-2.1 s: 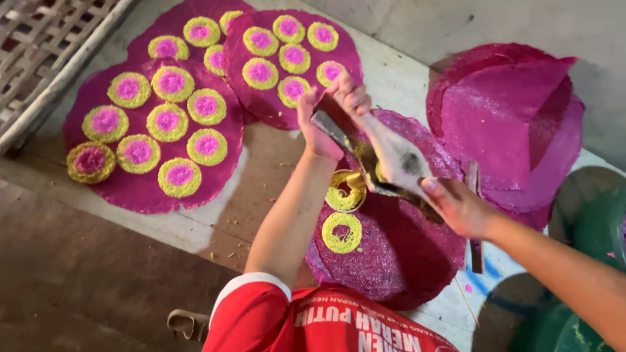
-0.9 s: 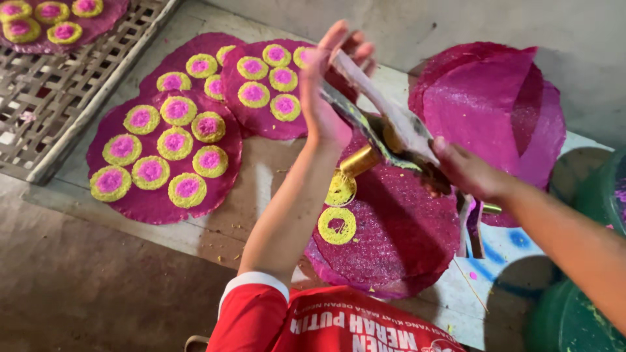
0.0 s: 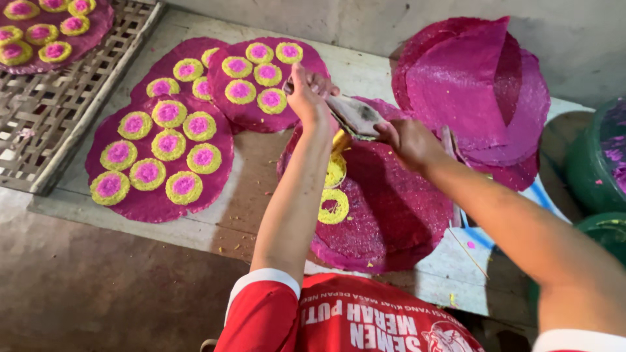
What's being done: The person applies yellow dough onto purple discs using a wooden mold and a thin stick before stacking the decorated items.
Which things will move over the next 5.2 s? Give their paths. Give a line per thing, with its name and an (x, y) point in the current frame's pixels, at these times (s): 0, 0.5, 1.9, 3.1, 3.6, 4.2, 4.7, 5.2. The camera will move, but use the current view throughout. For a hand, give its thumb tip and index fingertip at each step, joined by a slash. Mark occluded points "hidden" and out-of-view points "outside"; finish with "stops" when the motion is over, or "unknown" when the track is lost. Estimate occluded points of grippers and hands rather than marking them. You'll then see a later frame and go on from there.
wooden dough press with yellow dough: (352, 117) (370, 115) (248, 196) (318, 192) (322, 196) (335, 201) (352, 199) (387, 211)
left hand: (294, 63)/(307, 83) (317, 113)/(324, 118) (222, 210)/(232, 207) (294, 222)/(304, 217) (299, 223)/(307, 218) (312, 228)/(315, 227) (336, 199)/(345, 184) (376, 201)/(388, 160)
right hand: (378, 124)/(383, 141) (407, 136)/(406, 158) (374, 241)/(379, 233) (395, 206)/(356, 191) (412, 208)/(360, 207) (389, 216)/(381, 223) (468, 271)/(464, 269) (475, 302)/(459, 291)

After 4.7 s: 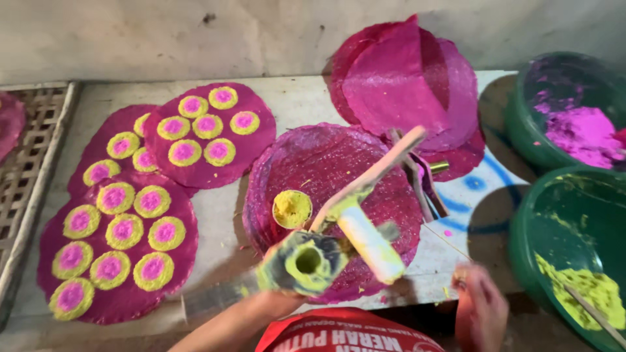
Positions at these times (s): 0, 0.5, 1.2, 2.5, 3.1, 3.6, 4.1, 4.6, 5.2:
wooden dough press with yellow dough: (328, 244) (362, 258) (348, 238) (348, 211) (335, 220) stops
thin wooden stick: (447, 242) (447, 242) hidden (439, 217) (386, 258) (381, 259) (373, 259) (366, 252) (369, 255)
left hand: (311, 252)/(317, 230) (350, 246)/(348, 208) (335, 228)/(327, 193) (364, 248)/(362, 242) (323, 216)/(310, 186) stops
right hand: (457, 277)/(453, 275) (475, 288)/(459, 279) (433, 232)/(437, 230) (458, 211)/(447, 214) (449, 266)/(434, 259) (377, 254)/(375, 249) (367, 247)/(364, 246) stops

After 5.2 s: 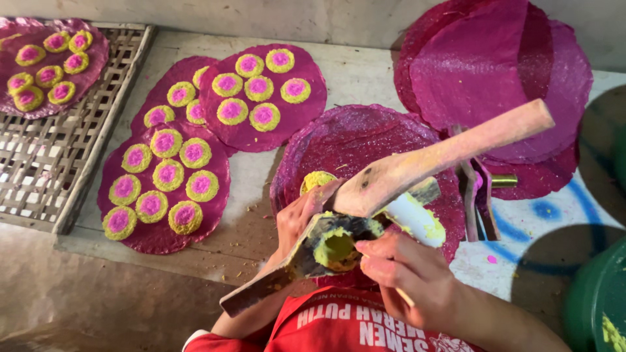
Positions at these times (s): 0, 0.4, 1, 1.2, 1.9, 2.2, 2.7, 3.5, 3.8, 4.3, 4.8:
wooden dough press with yellow dough: (352, 225) (354, 224) (352, 221) (353, 223) (333, 201) (325, 188) (334, 187) (330, 188) (328, 177) (331, 184) (364, 218)
thin wooden stick: (379, 272) (378, 269) (381, 268) (378, 270) (382, 273) (446, 226) (455, 227) (460, 223) (473, 221) (483, 224) (471, 278)
left hand: (342, 219)/(335, 181) (342, 219)/(336, 181) (339, 213)/(335, 178) (338, 212)/(335, 178) (339, 206)/(333, 186) (337, 227)/(339, 203) (358, 227)/(358, 214) (357, 225)/(357, 214) (351, 220)/(355, 199) (356, 220)/(361, 196) (353, 219)/(346, 180)
right hand: (375, 263)/(368, 264) (376, 264)/(370, 262) (378, 266)/(373, 267) (380, 268)/(372, 268) (422, 317)/(425, 312) (477, 231)/(492, 232) (476, 233)/(491, 232) (490, 227)/(503, 230) (503, 227)/(514, 230) (513, 232)/(524, 236) (499, 302)/(512, 292)

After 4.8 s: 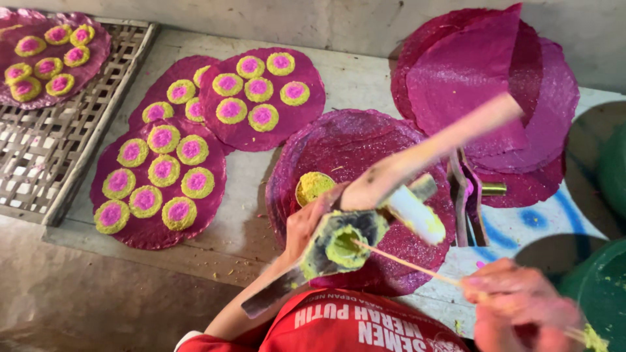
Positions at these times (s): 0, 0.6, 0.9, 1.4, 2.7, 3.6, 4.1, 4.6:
wooden dough press with yellow dough: (357, 223) (356, 235) (357, 237) (357, 236) (363, 244) (356, 244) (358, 243) (357, 238)
thin wooden stick: (460, 284) (388, 288) (384, 287) (385, 285) (385, 297) (382, 309) (377, 309) (385, 302)
left hand: (346, 224)/(340, 186) (346, 233)/(344, 194) (347, 233)/(345, 194) (347, 231)/(344, 194) (346, 230)/(348, 201) (346, 234)/(344, 199) (341, 226)/(344, 199) (344, 229)/(343, 192)
right hand: (486, 307)/(498, 297) (386, 280)/(381, 279) (381, 281)/(378, 280) (381, 278)/(374, 277) (374, 291)/(370, 287) (368, 300)/(369, 292) (366, 295)/(364, 289) (373, 291)/(373, 288)

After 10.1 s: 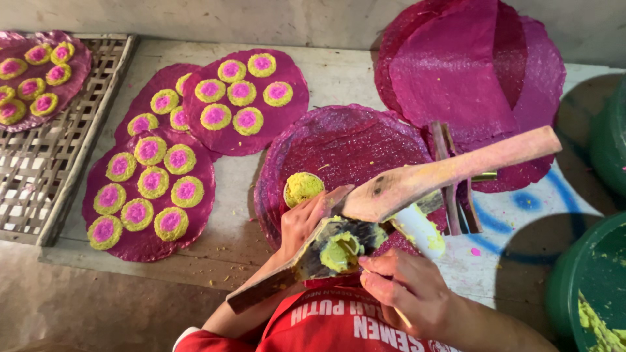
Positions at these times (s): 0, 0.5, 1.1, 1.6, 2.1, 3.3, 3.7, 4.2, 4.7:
thin wooden stick: (379, 286) (374, 287) (376, 291) (376, 288) (376, 287) (371, 293) (365, 296) (379, 294) (368, 295)
right hand: (376, 281)/(367, 275) (364, 280)/(359, 276) (370, 282)/(367, 278) (376, 280)/(364, 274) (375, 281)/(364, 277) (366, 287)/(360, 281) (362, 295)/(358, 287) (369, 291)/(366, 286) (362, 290)/(360, 282)

